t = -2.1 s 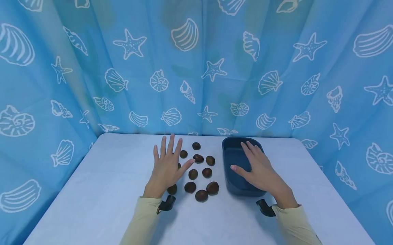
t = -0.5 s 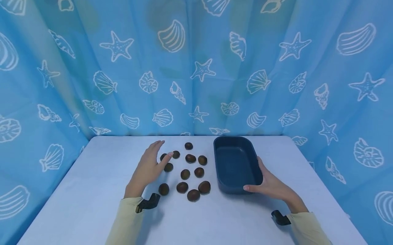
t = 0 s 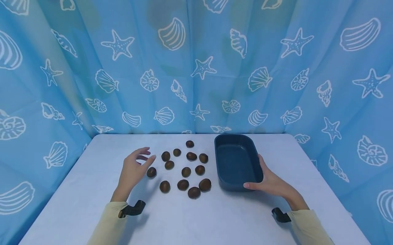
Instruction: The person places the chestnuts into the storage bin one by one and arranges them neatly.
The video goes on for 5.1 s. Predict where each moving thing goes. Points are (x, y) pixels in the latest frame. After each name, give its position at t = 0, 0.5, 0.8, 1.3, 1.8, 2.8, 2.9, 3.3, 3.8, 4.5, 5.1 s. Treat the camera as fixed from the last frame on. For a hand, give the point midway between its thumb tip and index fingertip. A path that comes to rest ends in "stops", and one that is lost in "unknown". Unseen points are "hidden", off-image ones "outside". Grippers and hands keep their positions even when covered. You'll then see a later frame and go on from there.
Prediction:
brown chestnut: (152, 172) (152, 172) (152, 172) (152, 172) (157, 166) (189, 157) (194, 157) (212, 156) (236, 162) (245, 171) (244, 178)
left hand: (158, 151) (154, 164) (156, 168) (157, 172) (162, 165) (194, 157) (198, 157) (215, 156) (238, 161) (247, 170) (245, 175)

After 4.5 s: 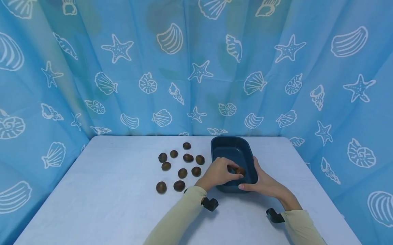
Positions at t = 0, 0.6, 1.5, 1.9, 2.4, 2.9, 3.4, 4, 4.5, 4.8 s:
brown chestnut: (240, 172) (240, 179) stops
brown chestnut: (166, 166) (166, 166) (166, 166) (166, 166) (166, 166) (166, 166) (166, 166) (167, 166) (167, 165) (169, 158)
left hand: (243, 171) (241, 176) (242, 175) (232, 161) (191, 147) (173, 150) (170, 161) (170, 165) (170, 165) (172, 159)

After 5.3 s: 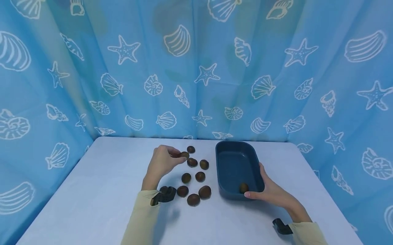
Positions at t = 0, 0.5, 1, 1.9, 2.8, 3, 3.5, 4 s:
brown chestnut: (184, 156) (201, 156) (216, 164) (233, 175) (237, 187) stops
left hand: (187, 156) (202, 156) (217, 164) (235, 174) (236, 185) (237, 185) stops

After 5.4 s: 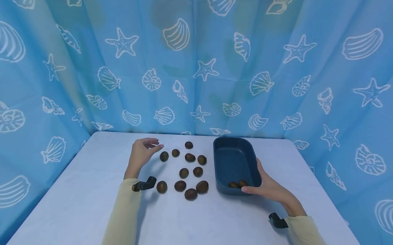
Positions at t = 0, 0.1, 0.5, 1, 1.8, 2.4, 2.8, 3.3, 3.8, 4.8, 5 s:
brown chestnut: (164, 157) (164, 157) (164, 157) (164, 156) (164, 154) (172, 149) (183, 149) (198, 152) (211, 156) (224, 172) (225, 173)
left hand: (165, 143) (165, 144) (163, 149) (166, 153) (168, 154) (176, 149) (186, 148) (200, 152) (213, 155) (227, 171) (228, 172)

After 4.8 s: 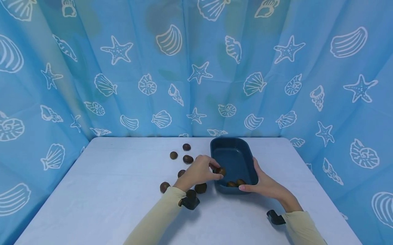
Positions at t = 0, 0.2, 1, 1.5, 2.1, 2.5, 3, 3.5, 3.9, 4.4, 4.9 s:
brown chestnut: (220, 172) (222, 172) (224, 178) (225, 181) stops
left hand: (224, 171) (225, 172) (226, 176) (226, 178) (227, 179) (226, 169) (193, 155) (171, 167) (171, 180) (171, 186) (170, 181)

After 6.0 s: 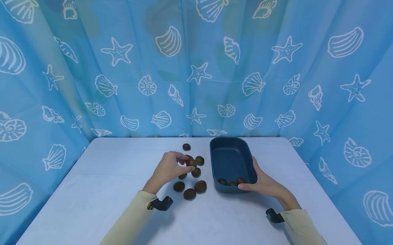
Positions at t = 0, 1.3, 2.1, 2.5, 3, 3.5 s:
brown chestnut: (191, 164) (224, 165) (229, 174) stops
left hand: (195, 163) (226, 164) (231, 173) stops

